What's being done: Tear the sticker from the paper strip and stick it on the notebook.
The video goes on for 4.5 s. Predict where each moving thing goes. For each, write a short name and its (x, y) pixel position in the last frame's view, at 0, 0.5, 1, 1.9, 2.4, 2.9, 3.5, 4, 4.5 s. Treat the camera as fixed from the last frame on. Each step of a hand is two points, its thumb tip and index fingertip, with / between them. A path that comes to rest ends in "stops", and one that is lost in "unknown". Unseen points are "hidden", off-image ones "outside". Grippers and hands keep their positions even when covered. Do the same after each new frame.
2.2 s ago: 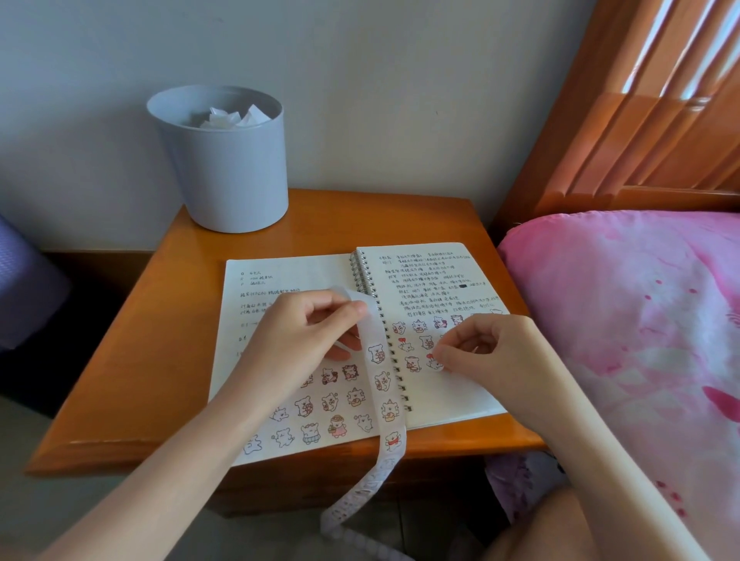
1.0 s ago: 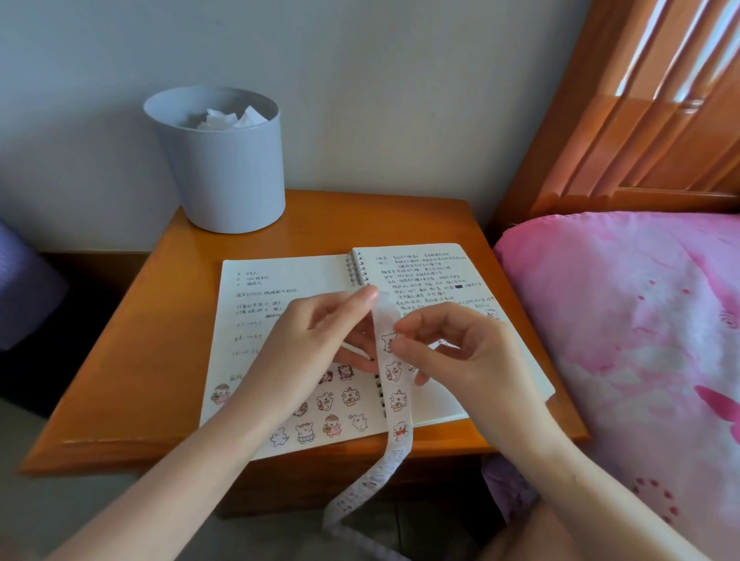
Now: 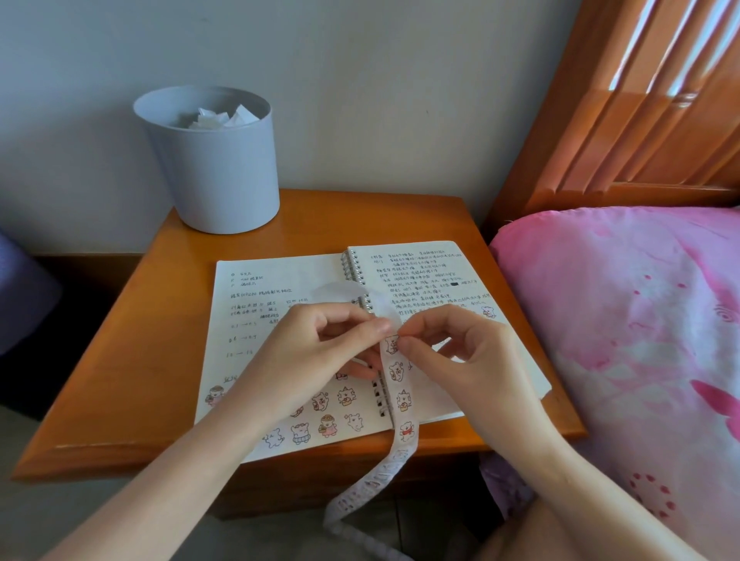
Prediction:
long sticker backing strip: (405, 416) (393, 416) (389, 417) (389, 420) (388, 419) (387, 419) (405, 417) stops
cartoon animal sticker: (392, 345) (401, 331) (448, 352) stops
cartoon animal sticker: (398, 371) (385, 366) (382, 369) (381, 369) (381, 370) (383, 366) (397, 344) stops
round cartoon animal sticker: (404, 400) (391, 395) (387, 397) (386, 398) (386, 399) (386, 397) (402, 372) stops
cartoon sticker with red bow: (407, 429) (394, 426) (390, 429) (389, 429) (388, 431) (389, 428) (405, 402) stops
left hand: (393, 325)/(403, 334) (375, 321)/(386, 333) (371, 327)/(382, 335) (371, 327)/(382, 338) (371, 328)/(382, 336) (375, 319)/(385, 331) (393, 321)/(402, 342) (395, 343)/(403, 343) (396, 344)/(403, 342)
right hand: (398, 340)/(394, 333) (403, 331)/(403, 329) (444, 338)/(447, 342) (444, 344)/(446, 345) (445, 335)/(460, 330) (446, 318)/(451, 318) (401, 351)/(399, 335) stops

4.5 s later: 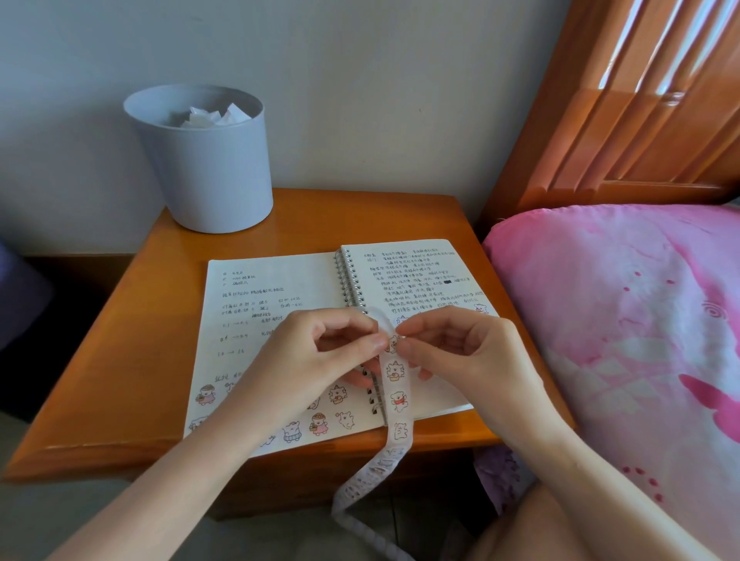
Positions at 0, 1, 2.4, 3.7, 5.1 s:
cartoon animal sticker: (393, 344) (424, 311) (460, 348) hidden (459, 348)
round cartoon animal sticker: (394, 371) (388, 371) (386, 374) (392, 352) (457, 320)
cartoon sticker with red bow: (399, 400) (394, 401) (392, 404) (396, 377) (393, 373)
cartoon animal sticker: (401, 431) (398, 431) (396, 434) (402, 406) (401, 402)
left hand: (388, 342)/(396, 340) (370, 324)/(381, 335) (370, 329)/(379, 339) (370, 305)/(379, 316) (375, 329)/(385, 341)
right hand: (397, 348)/(395, 335) (426, 314)/(427, 312) (454, 338)/(459, 340) (395, 356)/(399, 339) (458, 314)/(458, 321)

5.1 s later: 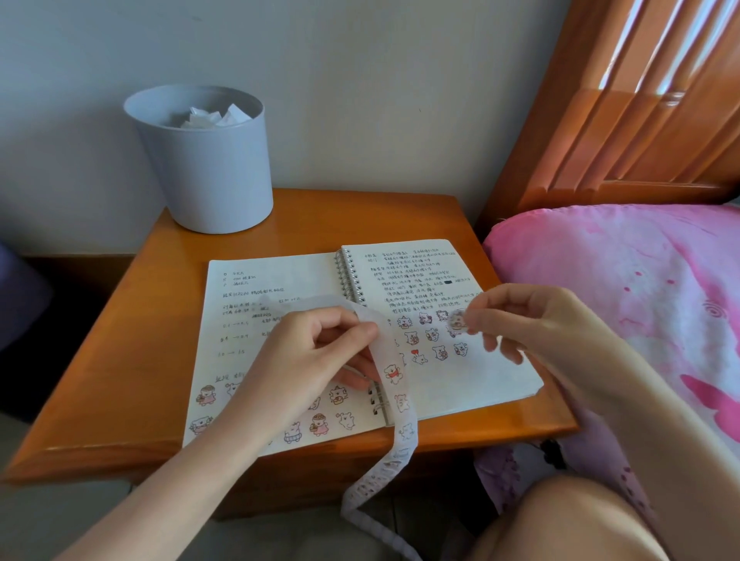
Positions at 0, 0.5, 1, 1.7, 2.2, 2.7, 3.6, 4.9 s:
round cartoon animal sticker: (458, 320) (484, 339) (484, 344) stops
cartoon sticker with red bow: (394, 374) (392, 377) (391, 376) (392, 377) (392, 364) (388, 361) (399, 351) (505, 341)
cartoon animal sticker: (402, 403) (401, 406) (400, 407) (400, 407) (399, 393) (393, 392) (401, 384) (392, 383)
cartoon animal sticker: (407, 431) (406, 435) (405, 436) (404, 436) (402, 422) (394, 420) (406, 414) (396, 412)
left hand: (376, 330)/(387, 342) (375, 332)/(386, 344) (376, 332)/(387, 347) (375, 333)/(387, 345) (374, 318)/(387, 329) (378, 313)/(388, 325) (400, 348)/(404, 347) (379, 334)/(391, 343)
right hand: (459, 315)/(459, 322) (479, 331)/(480, 335) (478, 334)/(481, 338) (481, 327)/(493, 316) (405, 346)/(406, 339) (394, 362)/(396, 345) (402, 354)/(402, 346) (498, 332)/(498, 336)

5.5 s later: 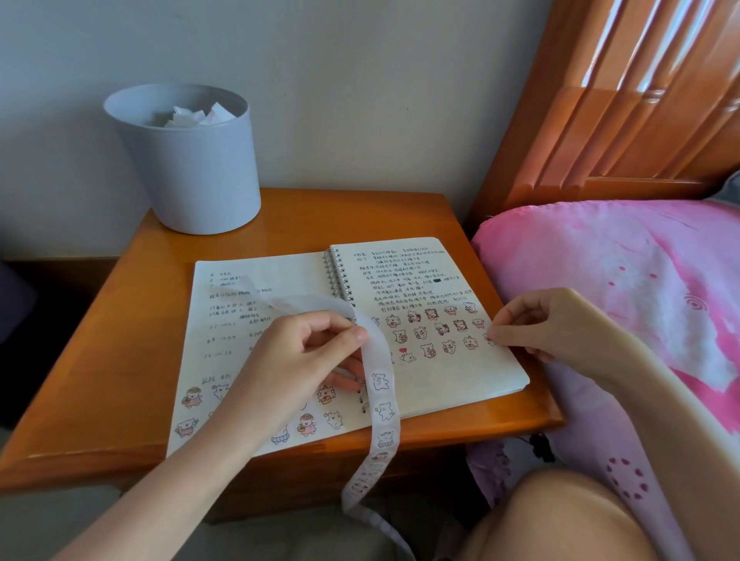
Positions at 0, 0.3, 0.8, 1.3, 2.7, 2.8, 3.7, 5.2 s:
long sticker backing strip: (384, 405) (384, 405) (381, 394) (390, 394) (355, 392) (354, 391) (360, 395) (377, 389)
cartoon animal sticker: (380, 382) (380, 382) (377, 368) (384, 358) (397, 356) (395, 366) (390, 379) hidden
cartoon animal sticker: (384, 411) (384, 411) (381, 397) (390, 387) (353, 375) (351, 374) (359, 379) (371, 361)
cartoon animal sticker with gray shorts: (385, 440) (385, 440) (384, 427) (391, 416) (357, 404) (356, 404) (363, 409) (377, 389)
cartoon sticker with brown hat: (380, 458) (381, 458) (380, 448) (388, 440) (357, 434) (357, 433) (360, 437) (379, 418)
left hand: (367, 334)/(379, 341) (366, 332)/(378, 341) (363, 318)/(374, 328) (380, 344)/(389, 350) (340, 324)/(354, 338) (339, 324)/(352, 340) (347, 326)/(361, 341) (369, 341)/(378, 349)
right hand: (483, 333)/(489, 332) (493, 300)/(502, 293) (382, 354)/(389, 339) (388, 351)/(385, 343) (397, 352)/(397, 352) (397, 362)/(398, 361) (389, 373)/(391, 371) (377, 358)/(374, 347)

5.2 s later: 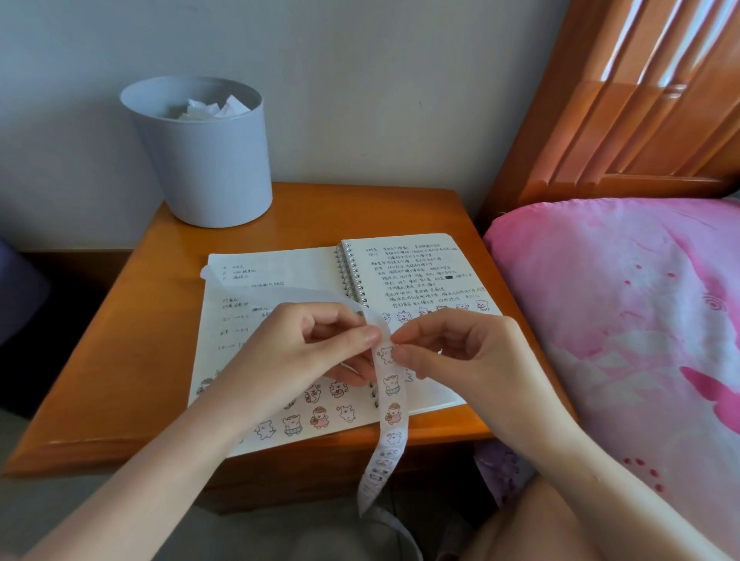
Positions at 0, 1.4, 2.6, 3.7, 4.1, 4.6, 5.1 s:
cartoon animal sticker: (385, 355) (429, 368) stops
cartoon animal sticker with gray shorts: (391, 384) (380, 374) (386, 373) (395, 353) (396, 356) (406, 341) (453, 362)
cartoon sticker with brown hat: (393, 413) (386, 403) (388, 402) (399, 381) (402, 385) (388, 381) (386, 384)
left hand: (384, 336)/(391, 344) (364, 328)/(375, 343) (371, 325)/(381, 336) (397, 348)/(403, 348) (399, 335)/(406, 345) (375, 330)/(388, 342) (374, 333)/(388, 345)
right hand: (391, 353)/(388, 342) (423, 359)/(426, 358) (425, 319)/(426, 318) (396, 347)/(397, 338) (398, 349)/(399, 346) (409, 337)/(409, 337) (441, 348)/(444, 349)

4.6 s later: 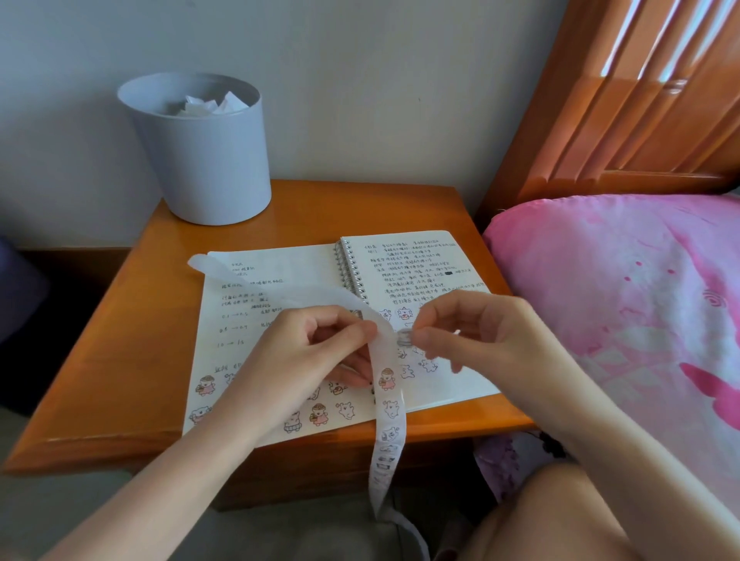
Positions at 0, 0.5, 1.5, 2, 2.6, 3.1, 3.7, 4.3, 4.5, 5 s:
cartoon animal sticker with gray shorts: (405, 338) (452, 359) (450, 361) (450, 361) (450, 361) (450, 361) (450, 361) (450, 361) (450, 361) hidden
cartoon sticker with brown hat: (387, 378) (385, 381) (386, 380) (391, 359) (393, 350) (395, 352) (472, 350) (471, 356) (470, 357) hidden
left hand: (374, 327)/(388, 339) (374, 330)/(387, 342) (374, 329)/(387, 341) (373, 310)/(385, 320) (392, 339)/(400, 339) (388, 335)/(394, 345) stops
right hand: (408, 334)/(408, 334) (440, 345)/(444, 346) (446, 324)/(453, 318) (395, 355)/(395, 344) (394, 347)/(394, 339) (392, 348)/(398, 342) (457, 335)/(462, 340) (454, 349)/(462, 347) (455, 351)/(465, 346) (425, 359)/(459, 331)

